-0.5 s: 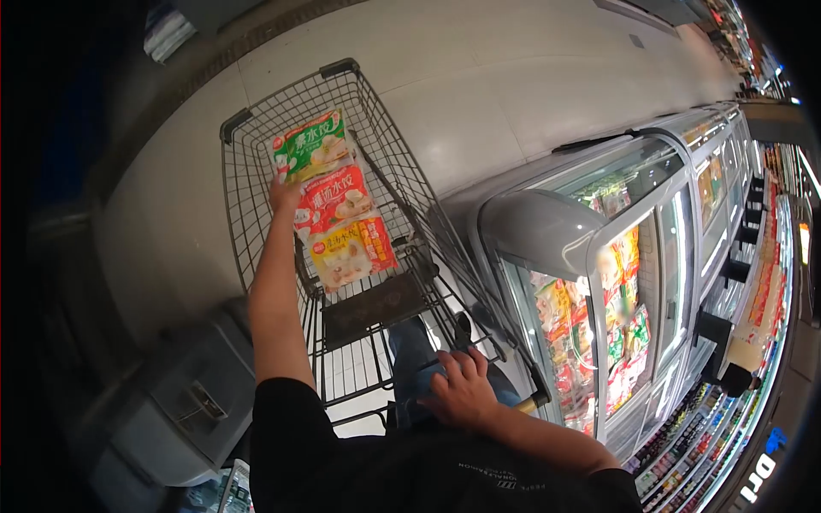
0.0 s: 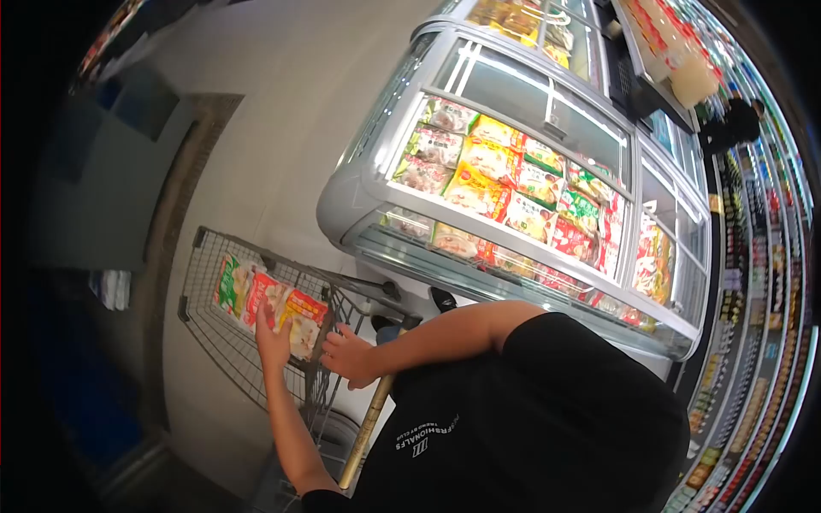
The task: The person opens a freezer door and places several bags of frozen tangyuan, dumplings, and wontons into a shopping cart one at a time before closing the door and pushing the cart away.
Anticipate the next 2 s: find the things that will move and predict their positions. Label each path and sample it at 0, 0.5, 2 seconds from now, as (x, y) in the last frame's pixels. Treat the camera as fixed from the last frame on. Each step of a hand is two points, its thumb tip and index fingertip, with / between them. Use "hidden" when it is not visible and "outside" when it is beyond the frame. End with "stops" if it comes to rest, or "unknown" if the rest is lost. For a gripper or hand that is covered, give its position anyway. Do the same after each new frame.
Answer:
sliding glass freezer door: (536, 109) (536, 109) (544, 133)
left hand: (287, 322)/(265, 298) (429, 289)/(413, 253) (531, 214)/(529, 174)
right hand: (353, 385)/(329, 360) (486, 272)/(489, 253) (556, 161)/(556, 157)

